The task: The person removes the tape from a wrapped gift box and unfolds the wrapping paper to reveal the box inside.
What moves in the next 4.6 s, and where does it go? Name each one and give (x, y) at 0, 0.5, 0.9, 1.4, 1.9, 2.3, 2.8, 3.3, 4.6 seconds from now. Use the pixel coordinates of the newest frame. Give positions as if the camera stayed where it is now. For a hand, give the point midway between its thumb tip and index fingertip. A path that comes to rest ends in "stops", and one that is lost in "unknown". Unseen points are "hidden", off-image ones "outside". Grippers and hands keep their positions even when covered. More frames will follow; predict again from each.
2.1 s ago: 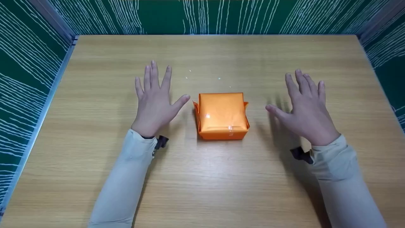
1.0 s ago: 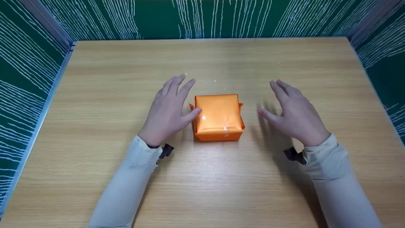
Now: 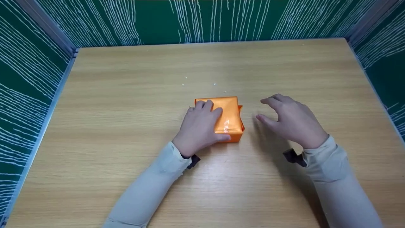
right hand: (267, 109) (256, 112) (242, 116) (243, 116) (246, 117) (241, 116) (242, 115) stops

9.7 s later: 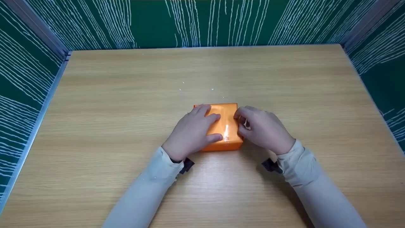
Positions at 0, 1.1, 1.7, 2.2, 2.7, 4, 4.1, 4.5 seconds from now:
left hand: (229, 126) (228, 125) (229, 126) (229, 126) (229, 125) (225, 129) (224, 130) (217, 123)
right hand: (247, 122) (245, 119) (252, 121) (261, 122) (252, 113) (235, 134) stops

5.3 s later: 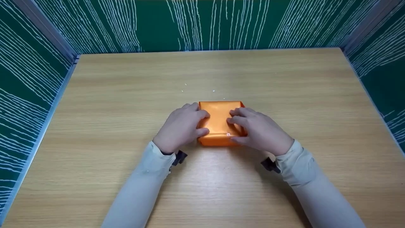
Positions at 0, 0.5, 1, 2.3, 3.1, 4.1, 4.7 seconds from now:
left hand: (216, 123) (217, 124) (215, 125) (213, 119) (214, 122) (206, 124) (206, 121)

